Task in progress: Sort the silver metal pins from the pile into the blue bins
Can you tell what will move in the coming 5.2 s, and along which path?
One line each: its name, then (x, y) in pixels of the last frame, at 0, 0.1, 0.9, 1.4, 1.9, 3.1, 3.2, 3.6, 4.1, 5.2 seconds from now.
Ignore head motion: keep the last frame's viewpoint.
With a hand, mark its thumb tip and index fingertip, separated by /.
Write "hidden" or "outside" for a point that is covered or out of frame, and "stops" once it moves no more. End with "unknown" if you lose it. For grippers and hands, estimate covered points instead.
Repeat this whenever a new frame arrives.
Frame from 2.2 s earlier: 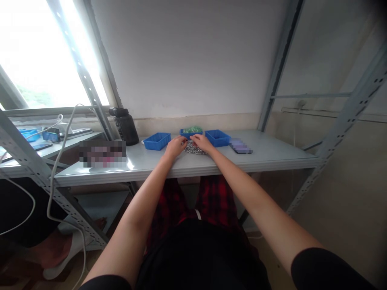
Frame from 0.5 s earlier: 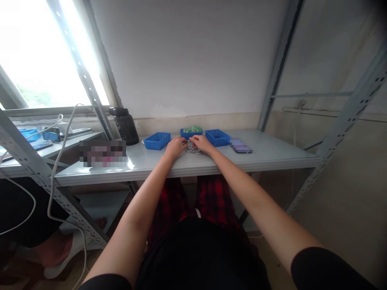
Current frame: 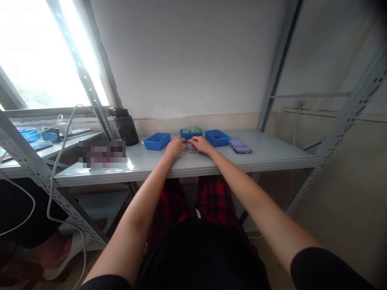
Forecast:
silver metal pin: (188, 141) (188, 141) (189, 142) (189, 141) (211, 127) hidden hidden hidden hidden hidden
right hand: (189, 140)/(191, 146) (189, 140)/(191, 146) (190, 142)/(188, 144) (190, 141)/(189, 144) (214, 130)/(212, 130) (190, 142)/(187, 142) (190, 142)/(187, 142) (190, 143)/(188, 144) (190, 143)/(190, 144) (189, 145)/(186, 145)

